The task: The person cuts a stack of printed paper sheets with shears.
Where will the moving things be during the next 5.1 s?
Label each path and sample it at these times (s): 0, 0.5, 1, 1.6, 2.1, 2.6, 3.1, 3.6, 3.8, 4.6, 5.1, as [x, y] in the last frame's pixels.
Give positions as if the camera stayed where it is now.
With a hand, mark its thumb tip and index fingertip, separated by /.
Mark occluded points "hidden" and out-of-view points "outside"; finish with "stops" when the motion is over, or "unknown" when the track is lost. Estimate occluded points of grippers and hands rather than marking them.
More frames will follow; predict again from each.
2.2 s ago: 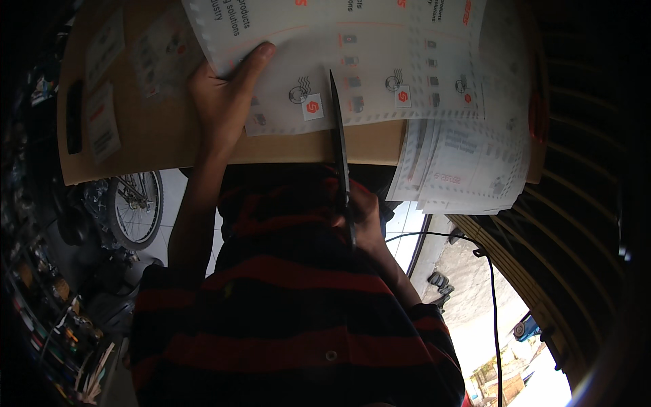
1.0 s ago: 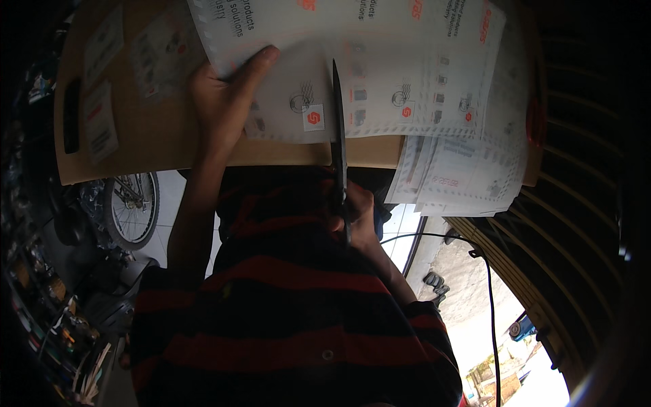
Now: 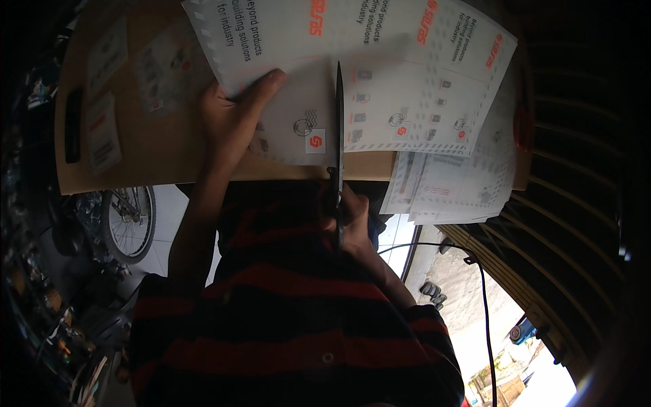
large black shears: [339, 171] [341, 170] [342, 169] [345, 167] [337, 199] [341, 200] [343, 195] [341, 193] [338, 191] [333, 185] [334, 184]
large translucent printed sheet: [358, 77] [362, 77] [356, 78] [353, 80] [329, 118] [324, 120] stops
left hand: [278, 74]/[270, 66] [280, 76]/[274, 70] [280, 78]/[275, 73] [271, 81]/[267, 76] [253, 154]/[253, 151] [256, 159]/[258, 159] [255, 160]/[258, 161] [254, 162]/[257, 170] [254, 162]/[256, 169] [255, 169]/[257, 172] [256, 171]/[257, 170]
right hand: [313, 228]/[320, 193] [313, 225]/[322, 190] [317, 224]/[327, 195] [331, 223]/[331, 200] [328, 253]/[334, 229] [334, 251]/[342, 234] [336, 247]/[344, 234] [335, 241]/[343, 230] [334, 239]/[341, 228] [331, 232]/[338, 222] [332, 227]/[337, 220]

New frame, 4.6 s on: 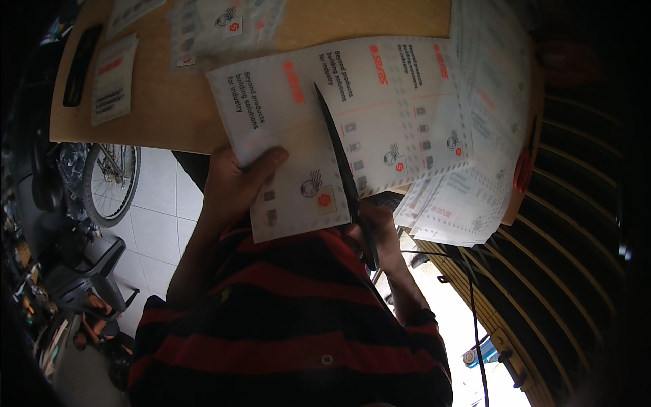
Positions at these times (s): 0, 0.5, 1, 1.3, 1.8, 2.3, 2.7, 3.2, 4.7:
large black shears: [350, 186] [352, 185] [355, 185] [355, 183] [353, 181] [353, 182] [353, 177] [357, 174] [344, 173]
large translucent printed sheet: [356, 122] [357, 123] [363, 126] [370, 123] [369, 126] [372, 130] [376, 127] [394, 125] [411, 117]
small printed paper piece with stamp design: hidden hidden hidden hidden hidden hidden hidden [285, 160] [263, 151]
left hand: [280, 154]/[280, 157] [281, 156]/[280, 156] [273, 129]/[272, 127] [275, 132]/[275, 132] [276, 138]/[276, 139] [275, 143]/[275, 142] [275, 143]/[273, 143] [275, 147]/[274, 142] [253, 144]/[253, 136]
right hand: [341, 232]/[346, 223] [346, 228]/[346, 221] [352, 233]/[346, 221] [351, 235]/[346, 222] [345, 236]/[346, 225] [342, 235]/[351, 229] [344, 232]/[353, 225] [358, 231]/[351, 220] [348, 224]/[345, 219]

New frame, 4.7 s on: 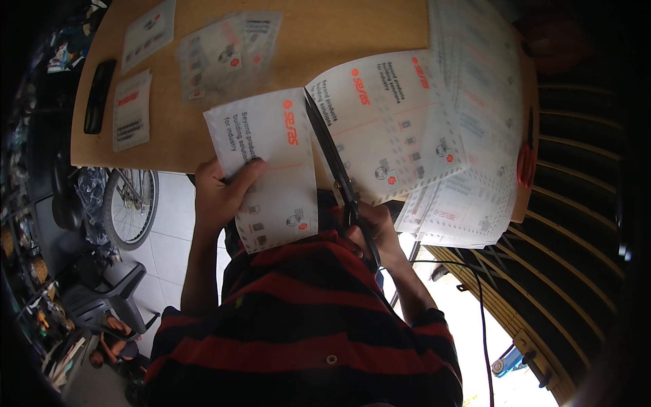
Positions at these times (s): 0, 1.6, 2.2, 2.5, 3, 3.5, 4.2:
large black shears: [344, 186] [373, 227] [371, 228] [368, 221] [366, 217] stops
large translucent printed sheet: [389, 124] [428, 139] stops
small printed paper piece with stamp design: [269, 171] [325, 114] [336, 113] [335, 121] [336, 124] [332, 124] [333, 134]
left hand: [258, 165]/[259, 158] [351, 94]/[353, 74] [359, 81]/[374, 68] [366, 90]/[381, 77] [365, 92]/[381, 83] [361, 84]/[379, 79] [363, 91]/[377, 86]
right hand: [349, 232]/[350, 230] [367, 273]/[372, 254] [365, 271]/[365, 249] [360, 264]/[362, 247] [354, 259]/[358, 242] [352, 256]/[357, 239] [357, 258]/[360, 243]

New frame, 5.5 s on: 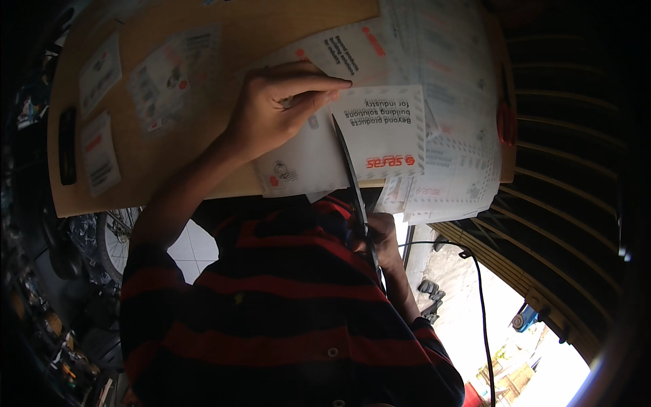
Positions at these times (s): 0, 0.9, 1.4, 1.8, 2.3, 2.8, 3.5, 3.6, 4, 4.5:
large black shears: [359, 203] [363, 197] [363, 197] [362, 195] [362, 196] [359, 191] [420, 200] [421, 201] [424, 201] [422, 194]
small printed paper piece with stamp design: [310, 151] [305, 152] [306, 164] [305, 168] [303, 171] [290, 157] [343, 149] [344, 149] [348, 145] [353, 147]
small printed paper piece with red logo and text: hidden [384, 127] [377, 131] [373, 132] [377, 137] [374, 140] [382, 155] stops
left hand: [329, 93]/[344, 83] [323, 110]/[323, 107] [326, 119]/[322, 117] [328, 124]/[323, 121] [329, 127]/[325, 124] [316, 117]/[311, 117] [352, 149]/[399, 146] [348, 143]/[393, 142] [352, 142]/[382, 139] [354, 139]/[378, 133]
right hand: [351, 251]/[354, 231] [354, 243]/[356, 225] [352, 247]/[354, 222] [350, 248]/[354, 222] [356, 247]/[357, 225] [360, 243]/[355, 225] [415, 252]/[392, 234] [416, 251]/[391, 232] [413, 243]/[395, 232] [411, 234]/[394, 226]

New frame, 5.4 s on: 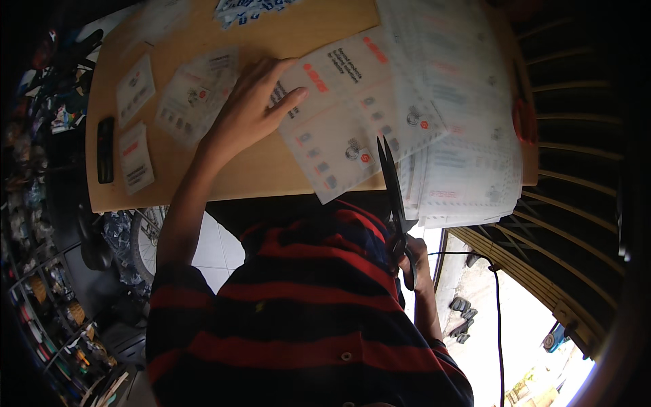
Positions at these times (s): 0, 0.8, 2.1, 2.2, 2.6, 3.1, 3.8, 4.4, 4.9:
large black shears: [397, 212] [417, 211] [420, 226] [421, 227] [423, 222] [422, 215] [419, 211] stops
large translucent printed sheet: [351, 114] [345, 113] [332, 98] stops
left hand: [298, 100]/[290, 58] [329, 85]/[328, 51] [394, 158]/[406, 137] [396, 157]/[405, 135] [397, 153]/[403, 132] [395, 150]/[404, 131] [395, 152]/[399, 143] [390, 155]/[401, 144] [391, 155]/[400, 149]
right hand: [401, 258]/[393, 257] [415, 258]/[401, 247] [412, 272]/[407, 259] [417, 273]/[409, 262] [420, 269]/[410, 255] [421, 262]/[408, 233] [411, 248]/[410, 244] [413, 242]/[412, 245] [410, 242]/[410, 246]

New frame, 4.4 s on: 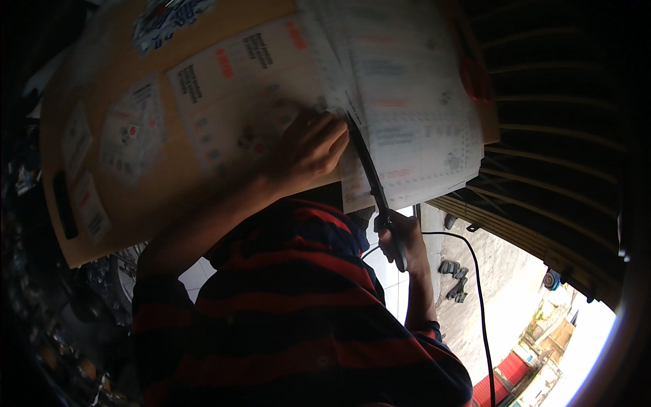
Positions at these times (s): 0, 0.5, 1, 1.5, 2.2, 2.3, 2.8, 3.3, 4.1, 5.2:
large black shears: [378, 195] [376, 195] [373, 195] [370, 192] [369, 188] [369, 187] [369, 185] [369, 180] [362, 185] [367, 184]
large translucent printed sheet: [256, 102] [259, 101] [260, 103] [260, 106] [262, 109] [262, 109] [262, 108] [264, 110] [263, 121] [269, 129]
left hand: [332, 146]/[341, 133] [333, 147]/[340, 138] [334, 153]/[340, 145] [333, 157]/[341, 146] [333, 164]/[345, 151] [334, 164]/[345, 151] [334, 168]/[341, 157] [333, 169]/[339, 160] [304, 63]/[293, 23] [294, 56]/[293, 49]
right hand: [375, 230]/[377, 230] [373, 230]/[375, 232] [370, 232]/[373, 234] [369, 229]/[364, 226] [367, 224]/[362, 224] [367, 223]/[362, 224] [366, 219]/[362, 219] [367, 214]/[363, 216] [354, 226]/[361, 217] [361, 229]/[357, 218]

